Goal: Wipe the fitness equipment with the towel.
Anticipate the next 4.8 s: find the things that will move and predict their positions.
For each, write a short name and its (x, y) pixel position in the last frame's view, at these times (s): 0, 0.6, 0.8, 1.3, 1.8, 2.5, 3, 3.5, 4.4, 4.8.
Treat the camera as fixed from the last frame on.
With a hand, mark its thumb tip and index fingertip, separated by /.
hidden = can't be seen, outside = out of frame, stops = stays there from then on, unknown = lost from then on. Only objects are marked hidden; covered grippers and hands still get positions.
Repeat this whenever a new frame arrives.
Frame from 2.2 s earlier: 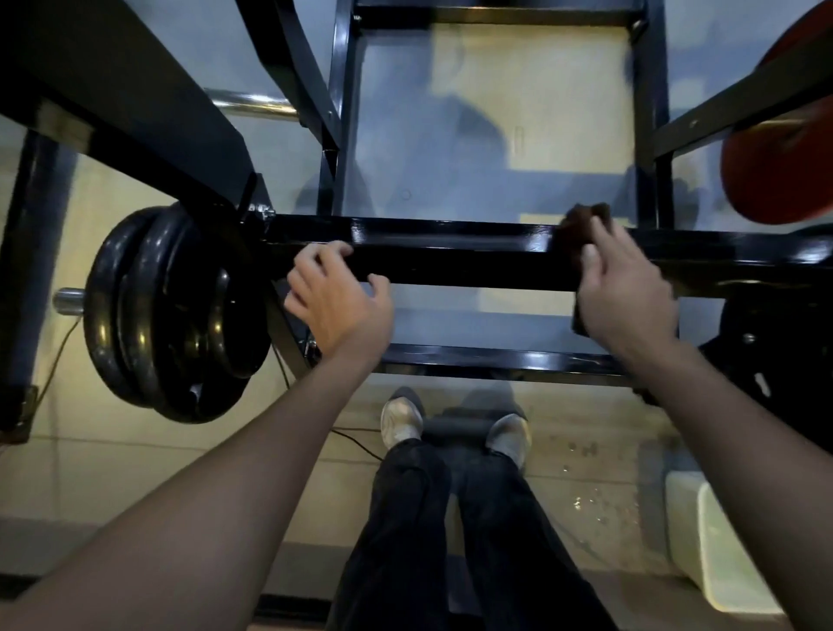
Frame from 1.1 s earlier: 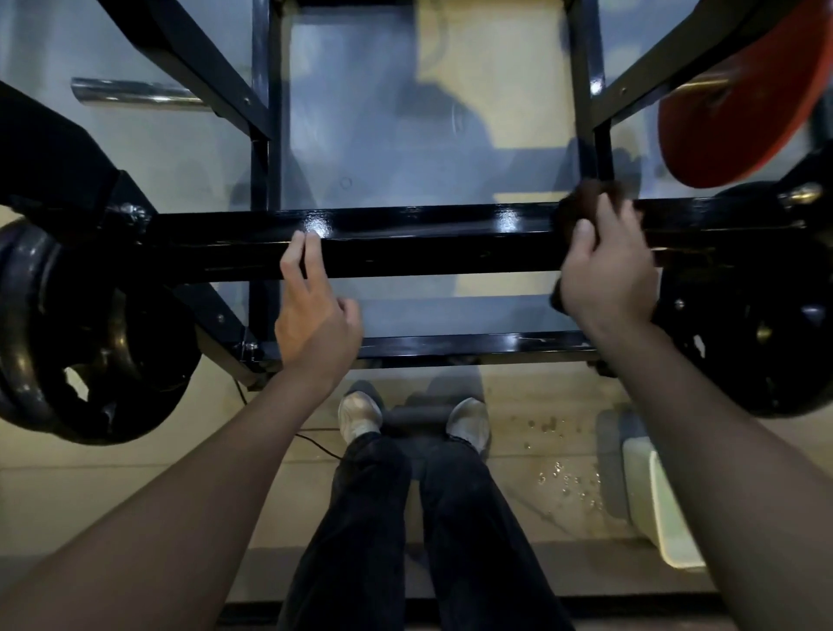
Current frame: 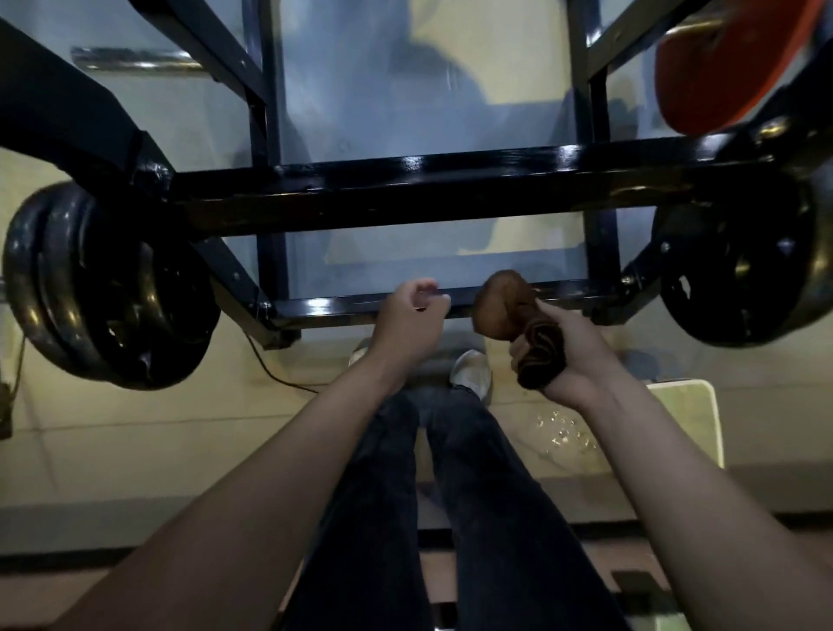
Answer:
brown towel: (521, 328) (507, 319) (473, 314) (481, 305) (509, 315) (482, 306) (488, 298) (451, 312) (493, 293) (486, 226)
left hand: (442, 298)/(441, 282) (487, 299)/(485, 277) (454, 274)/(473, 286) (468, 300)/(471, 304) (416, 322)/(432, 323) (450, 277)/(469, 281) (449, 271)/(472, 290) (442, 240)/(482, 272) (487, 250)/(492, 253) (517, 222)/(486, 220)
right hand: (528, 302)/(519, 313) (518, 277)/(481, 306) (554, 254)/(476, 297) (525, 284)/(487, 310) (545, 267)/(515, 272) (507, 269)/(499, 277) (499, 277)/(482, 273) (468, 305)/(463, 269) (483, 336)/(513, 247) (486, 277)/(509, 255)

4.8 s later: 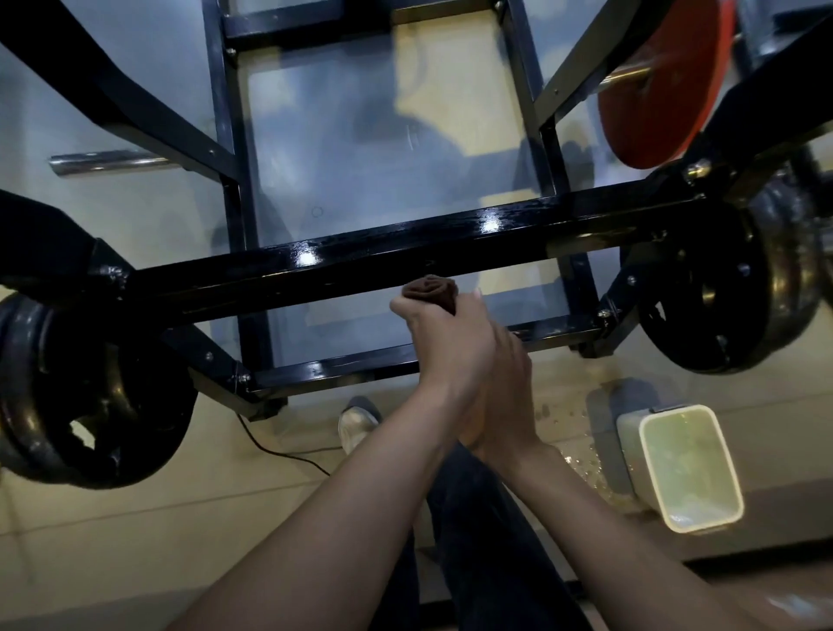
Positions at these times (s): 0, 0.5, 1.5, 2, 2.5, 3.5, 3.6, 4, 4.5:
brown towel: (432, 294) (442, 267) (535, 200) (589, 184) (485, 206) (285, 241) (257, 246) (307, 238) (184, 273)
left hand: (460, 288)/(429, 290) (466, 266)/(445, 258) (417, 227)/(386, 202) (417, 244)/(388, 225) (419, 242)/(387, 216) (146, 286)/(52, 328) (114, 258)/(8, 300) (55, 259)/(38, 273) (54, 259)/(35, 273)
right hand: (436, 346)/(464, 316) (434, 336)/(486, 256) (530, 215)/(545, 184) (601, 205)/(591, 166) (510, 235)/(494, 199) (275, 277)/(270, 226) (256, 288)/(239, 234) (312, 266)/(305, 233) (220, 306)/(179, 266)

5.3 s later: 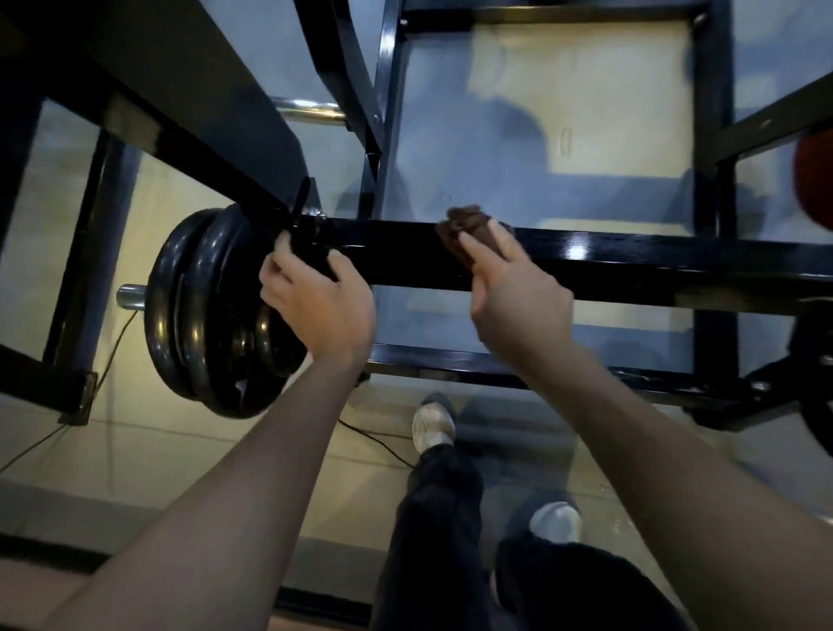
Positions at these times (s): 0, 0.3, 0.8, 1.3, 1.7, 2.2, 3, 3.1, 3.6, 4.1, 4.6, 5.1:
brown towel: (465, 233) outside (820, 240) outside outside outside (818, 305) (813, 318) (814, 314) stops
left hand: (332, 254)/(289, 237) (611, 235)/(590, 233) (679, 221)/(650, 265) (687, 224)/(643, 254) (668, 223)/(653, 246) (688, 221)/(661, 262) (687, 221)/(660, 263) (682, 221)/(659, 260) (682, 220)/(657, 253) (675, 225)/(659, 254) (678, 225)/(660, 256) (682, 231)/(663, 261)
right hand: (476, 271)/(465, 226) outside outside/(823, 239) outside outside (832, 339)/outside (784, 329)/(817, 306) (788, 342)/(815, 322) (787, 343)/(817, 323) (789, 342)/(815, 324) (798, 339)/(820, 325) (796, 340)/(817, 324)

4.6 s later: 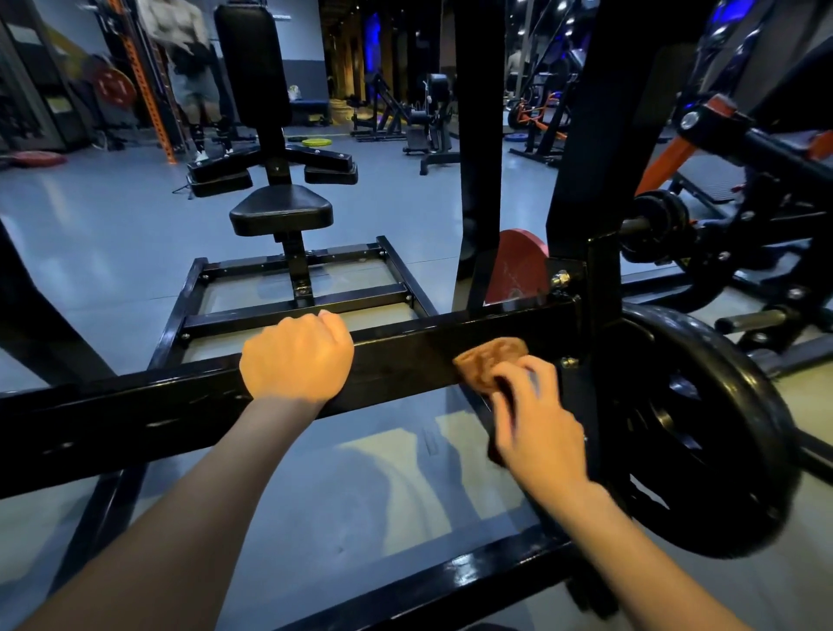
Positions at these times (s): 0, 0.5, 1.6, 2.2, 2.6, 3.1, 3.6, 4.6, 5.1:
brown towel: (489, 368) (486, 365) (451, 372) (359, 373) (487, 356) (354, 379) (245, 423) (430, 378) (401, 375)
left hand: (310, 317)/(316, 352) (311, 317)/(317, 353) (319, 306)/(318, 352) (211, 459)/(182, 388) (219, 456)/(181, 378) (229, 441)/(188, 368) (218, 437)/(181, 368) (232, 439)/(189, 365) (231, 440)/(188, 369)
right hand: (493, 395)/(493, 373) (494, 397)/(490, 374) (465, 404)/(453, 381) (359, 403)/(355, 376) (484, 380)/(493, 356) (378, 416)/(351, 383) (268, 462)/(247, 429) (416, 399)/(424, 372) (402, 400)/(404, 363)

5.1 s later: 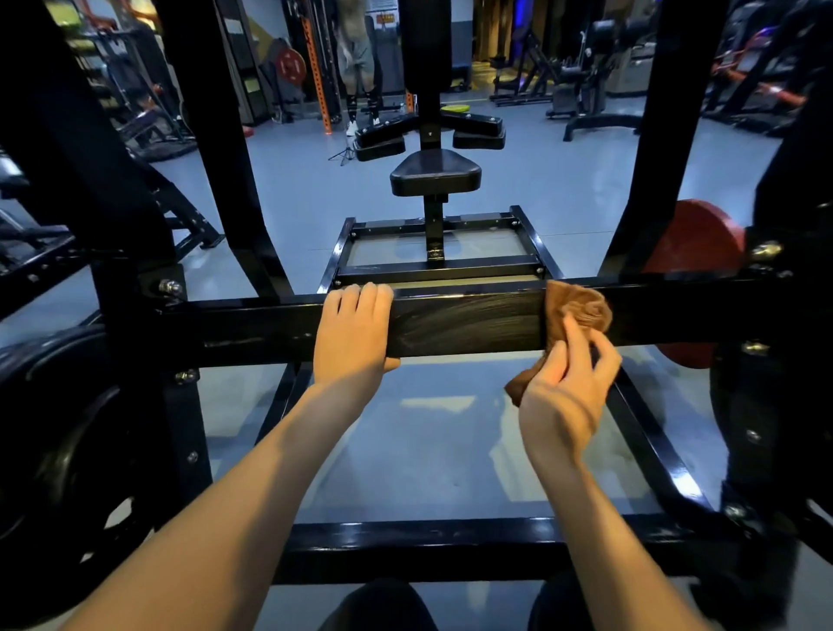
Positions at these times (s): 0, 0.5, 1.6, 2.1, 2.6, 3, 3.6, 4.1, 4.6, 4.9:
brown towel: (568, 325) (537, 319) (497, 335) (618, 322) (672, 396) (568, 472) (541, 421) (476, 312) (632, 309) (491, 318)
left hand: (407, 358)/(384, 294) (407, 358)/(384, 292) (400, 369)/(376, 299) (403, 364)/(379, 295) (413, 380)/(397, 289) (521, 489)/(538, 422) (528, 474)/(520, 433) (416, 356)/(392, 302) (447, 351)/(399, 303) (419, 262)/(410, 305)
right hand: (566, 348)/(571, 315) (546, 357)/(537, 319) (497, 370)/(467, 354) (594, 346)/(607, 313) (684, 387)/(693, 369) unknown

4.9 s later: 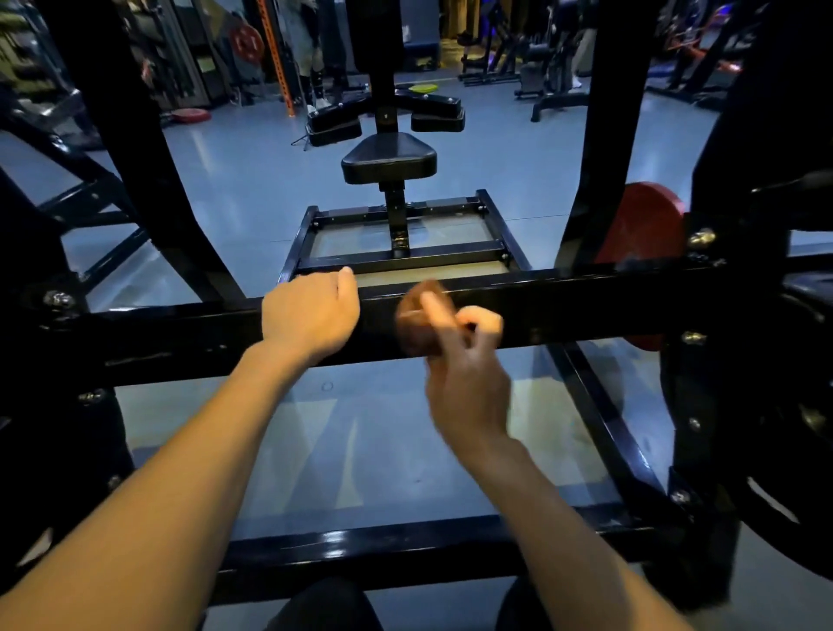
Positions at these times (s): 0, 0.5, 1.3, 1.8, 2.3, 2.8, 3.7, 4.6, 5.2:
brown towel: (422, 320) (421, 321) (487, 310) (441, 326) (449, 338) (634, 288) (505, 312) (236, 351) (235, 353)
left hand: (342, 262)/(337, 308) (330, 272)/(334, 313) (332, 283)/(337, 301) (340, 276)/(341, 297) (332, 282)/(328, 314) (326, 297)/(332, 313) (232, 259)/(212, 298) (210, 277)/(204, 321) (211, 277)/(208, 316)
right hand: (438, 352)/(441, 299) (423, 345)/(437, 292) (490, 338)/(508, 288) (444, 356)/(459, 307) (457, 364)/(463, 318) (627, 316)/(657, 268) (501, 329)/(525, 297) (263, 384)/(242, 339) (258, 387)/(246, 338)

